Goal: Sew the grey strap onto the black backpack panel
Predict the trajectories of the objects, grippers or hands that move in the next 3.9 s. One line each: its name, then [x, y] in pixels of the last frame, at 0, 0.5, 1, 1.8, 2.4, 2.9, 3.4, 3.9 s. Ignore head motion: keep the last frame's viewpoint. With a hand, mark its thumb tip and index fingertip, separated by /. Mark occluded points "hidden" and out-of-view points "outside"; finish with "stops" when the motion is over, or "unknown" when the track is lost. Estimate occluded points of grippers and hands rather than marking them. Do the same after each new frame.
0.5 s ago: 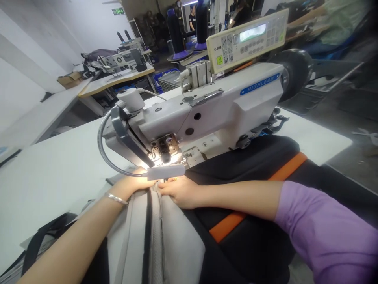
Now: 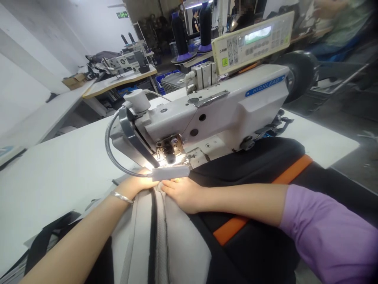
black backpack panel with orange stripe and grey zipper section: [216, 233] [215, 235] [214, 233] [215, 231] [217, 226] [218, 225] stops
right hand: [173, 198]/[163, 189] [172, 198]/[164, 188] [176, 190]/[171, 180] [171, 179]/[170, 178] [176, 176]/[175, 179] [180, 175]/[182, 177] stops

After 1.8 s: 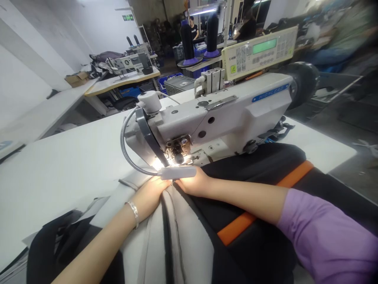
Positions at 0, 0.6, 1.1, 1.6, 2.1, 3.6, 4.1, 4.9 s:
black backpack panel with orange stripe and grey zipper section: [219, 233] [220, 228] [222, 226] [222, 225] [223, 224] [226, 228] [220, 229] [218, 227]
left hand: [169, 186]/[178, 180] [169, 181]/[181, 178] [168, 180]/[178, 177] [169, 181]/[177, 182] [168, 181]/[178, 178] [196, 264]/[182, 254] [166, 195]/[171, 179] [172, 189]/[175, 183]
right hand: [175, 179]/[174, 179] [180, 177]/[179, 179] [184, 176]/[186, 178] [181, 175]/[183, 176] [182, 174]/[185, 176] [179, 174]/[182, 172] [181, 172]/[181, 171] [181, 172]/[180, 167]

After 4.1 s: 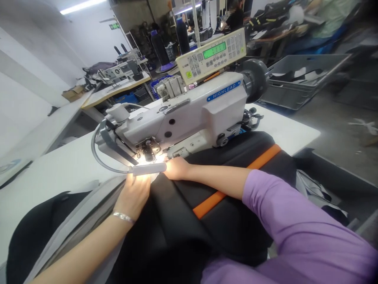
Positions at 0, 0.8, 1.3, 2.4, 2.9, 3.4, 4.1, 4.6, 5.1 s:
black backpack panel with orange stripe and grey zipper section: [198, 213] [198, 212] [197, 214] [197, 212] [196, 214] [194, 214] [186, 223] [135, 265] [158, 256]
left hand: [148, 189]/[153, 175] [156, 184]/[159, 179] [153, 181]/[154, 180] unknown

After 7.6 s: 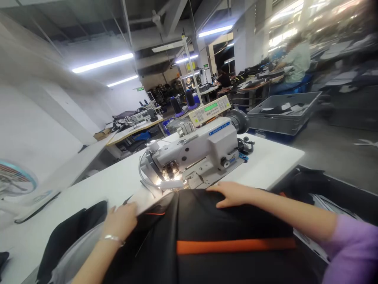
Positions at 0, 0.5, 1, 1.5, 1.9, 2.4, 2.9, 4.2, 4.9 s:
black backpack panel with orange stripe and grey zipper section: [183, 245] [175, 279] outside [163, 232] [176, 210] [152, 263] [151, 266] [161, 260] [167, 283]
left hand: [134, 212]/[138, 211] [157, 241]/[158, 242] [138, 231]/[142, 230] [153, 203]/[157, 204] unknown
right hand: [217, 206]/[206, 189] outside/[207, 237] outside [175, 202]/[177, 204] [173, 200]/[174, 204] [177, 214]/[175, 207] [176, 215]/[173, 214] [176, 214]/[176, 217] [180, 244]/[184, 249]

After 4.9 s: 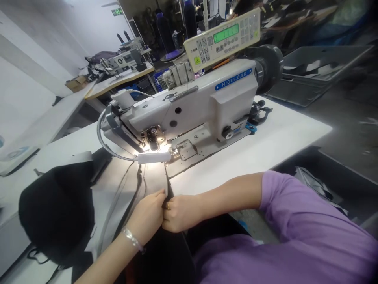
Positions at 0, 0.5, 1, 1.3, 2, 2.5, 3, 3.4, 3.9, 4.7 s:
black backpack panel with orange stripe and grey zipper section: [151, 252] [153, 238] [144, 233] [126, 247] [122, 231] [115, 245] [106, 262] [128, 266] [145, 232] [137, 229]
long grey strap with black backing: [12, 241] [12, 241] [12, 241] [12, 241] outside outside hidden outside stops
left hand: [156, 205]/[165, 201] [154, 192]/[163, 189] [159, 177]/[164, 178] [100, 204]/[109, 190] [10, 246]/outside outside unknown
right hand: [166, 218]/[171, 221] [167, 205]/[170, 208] [167, 191]/[166, 192] [164, 192]/[154, 201] [101, 194]/[89, 192] unknown

